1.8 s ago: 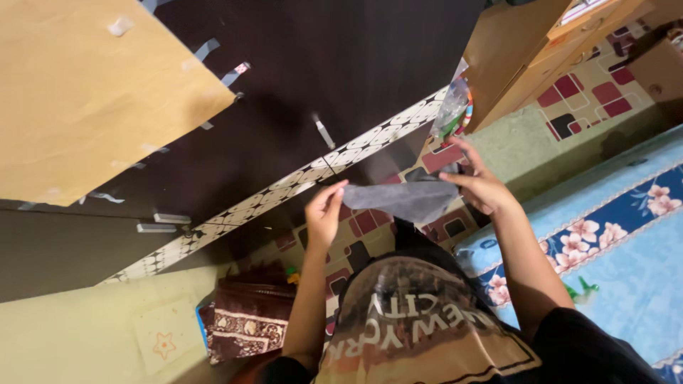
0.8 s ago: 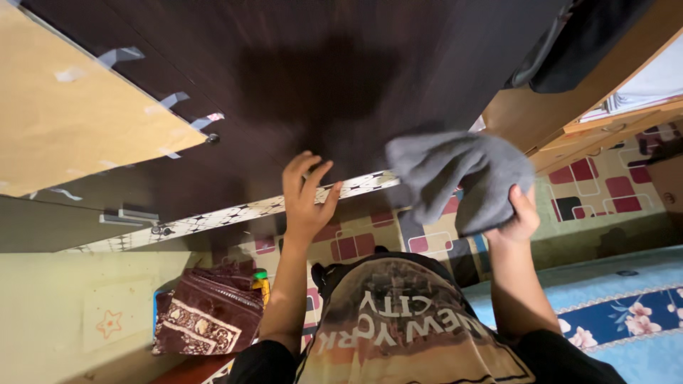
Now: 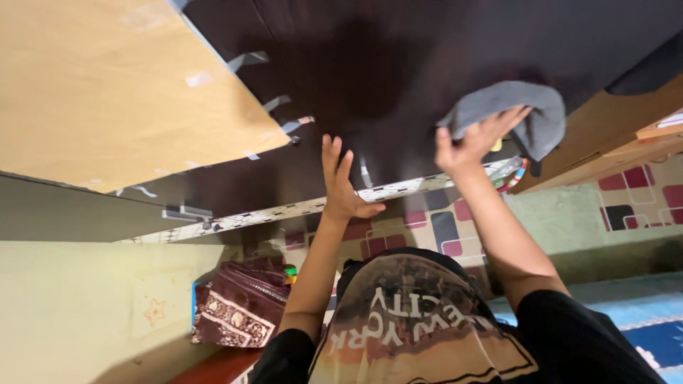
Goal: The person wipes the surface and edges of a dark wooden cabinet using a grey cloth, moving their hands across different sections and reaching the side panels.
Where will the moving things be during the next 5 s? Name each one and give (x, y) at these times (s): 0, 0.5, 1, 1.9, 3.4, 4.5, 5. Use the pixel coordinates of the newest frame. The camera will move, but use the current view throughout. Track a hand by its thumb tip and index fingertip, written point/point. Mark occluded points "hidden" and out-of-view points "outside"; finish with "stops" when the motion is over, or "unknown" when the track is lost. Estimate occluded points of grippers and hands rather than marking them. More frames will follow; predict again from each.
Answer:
grey and yellow cloth: (507, 111) (425, 88) (414, 155) (432, 75) (636, 66) (653, 4) (493, 140)
left hand: (383, 205)/(348, 151) (372, 226)/(345, 166) (370, 244)/(332, 192) (405, 229)/(367, 172) (457, 179)/(441, 111) (438, 150)/(394, 86) (408, 160)/(386, 134)
right hand: (441, 129)/(468, 103) (356, 115)/(334, 94) (379, 173)/(360, 162) (361, 107)/(336, 86) (572, 80)/(602, 41) outside (463, 152)/(494, 129)

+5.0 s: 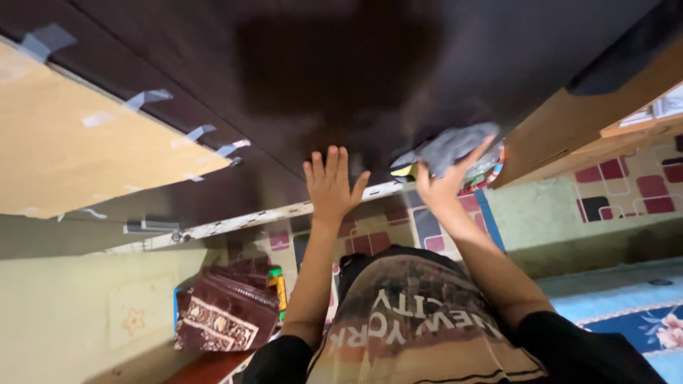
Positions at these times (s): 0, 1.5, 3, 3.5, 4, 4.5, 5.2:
grey and yellow cloth: (448, 149) (358, 184) (445, 165) (471, 170) (402, 164) (429, 178) (404, 168)
left hand: (366, 170)/(340, 145) (297, 229)/(304, 216) (390, 194)/(391, 185) (410, 173)/(387, 135) (404, 206)/(376, 153) (396, 200)/(361, 155) (383, 180)/(359, 148)
right hand: (421, 161)/(447, 139) (345, 196)/(355, 182) (441, 170)/(455, 158) (464, 174)/(469, 175) (392, 178)/(391, 170) (425, 195)/(420, 190) (402, 179)/(411, 162)

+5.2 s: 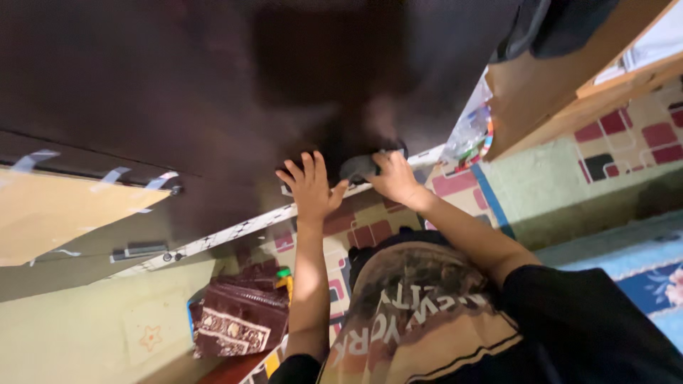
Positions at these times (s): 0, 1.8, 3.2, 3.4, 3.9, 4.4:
grey and yellow cloth: (368, 164) (446, 21) (289, 170) (305, 187) (304, 149) (312, 194)
left hand: (346, 180)/(314, 153) (244, 206)/(170, 152) (249, 251)/(247, 212) (247, 252)/(242, 216) (276, 220)/(274, 209) (283, 212)/(277, 194)
right hand: (368, 175)/(374, 158) outside (273, 182)/(260, 176) (309, 196)/(293, 190) (307, 147)/(319, 128) (317, 207)/(313, 198)

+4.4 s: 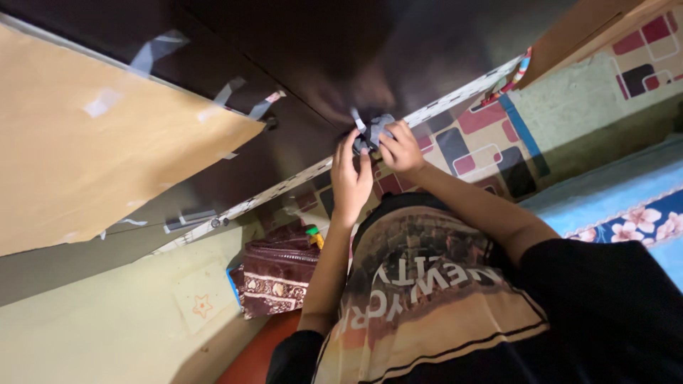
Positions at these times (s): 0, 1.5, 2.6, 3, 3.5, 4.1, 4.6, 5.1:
grey and yellow cloth: (377, 131) (379, 131) (441, 91) (540, 1) (530, 46) outside hidden hidden
left hand: (364, 149)/(356, 129) (367, 157)/(361, 131) (416, 142)/(430, 128) (438, 111)/(434, 88) (467, 50)/(445, 17) (459, 55)/(433, 23) (474, 73)/(460, 36) (413, 102)/(325, 40)
right hand: (382, 145)/(380, 135) (382, 134)/(383, 125) (429, 109)/(439, 94) (527, 14)/outside (527, 46)/(558, 23) outside unknown

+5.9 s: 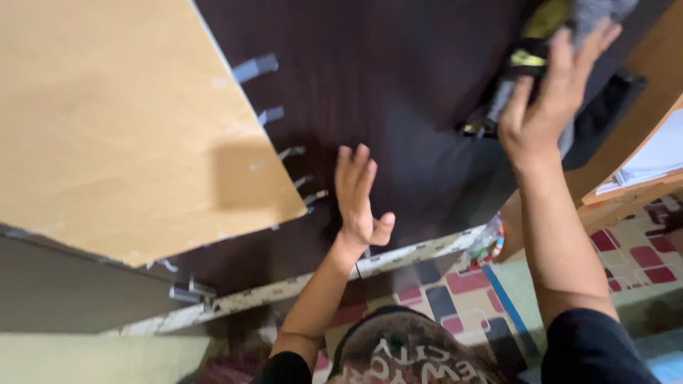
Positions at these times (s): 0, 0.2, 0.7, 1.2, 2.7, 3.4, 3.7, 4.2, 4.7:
grey and yellow cloth: (544, 64) (462, 104) (369, 234) (357, 245) (400, 304) (413, 249) (406, 251) (445, 247) (440, 239)
left hand: (390, 212)/(369, 161) (385, 256)/(385, 219) (339, 275)/(349, 265) (338, 278)/(350, 278) (388, 302)/(389, 287) (379, 257)/(376, 249) (382, 257)/(380, 250) (401, 258)/(402, 250) (409, 251)/(407, 242)
right hand: (533, 70)/(566, 26) (428, 96)/(425, 57) (362, 249)/(355, 240) (350, 261)/(350, 249) (401, 310)/(398, 291) (402, 249)/(406, 250) (383, 262)/(389, 254) (450, 242)/(448, 246) (413, 261)/(422, 250)

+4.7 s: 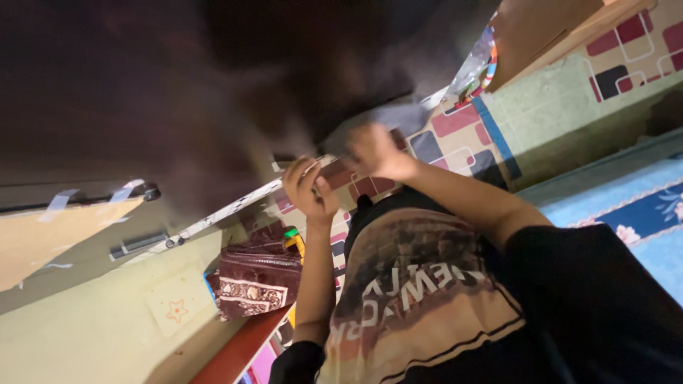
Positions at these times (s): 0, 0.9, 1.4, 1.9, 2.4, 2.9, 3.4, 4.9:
grey and yellow cloth: (379, 125) (319, 148) (335, 150) (399, 115) (353, 113) outside (459, 81) (363, 119)
left hand: (321, 175)/(318, 163) (279, 185)/(271, 171) (286, 177)/(294, 168) (323, 181)/(304, 172) (325, 182)/(300, 162) (355, 110)/(313, 81) (349, 88)/(313, 85) (292, 221)/(285, 206)
right hand: (350, 159)/(356, 147) (311, 171)/(303, 161) (336, 178)/(327, 163) (391, 129)/(402, 118) (346, 150)/(335, 137) outside (449, 88)/(466, 76) (350, 124)/(365, 103)

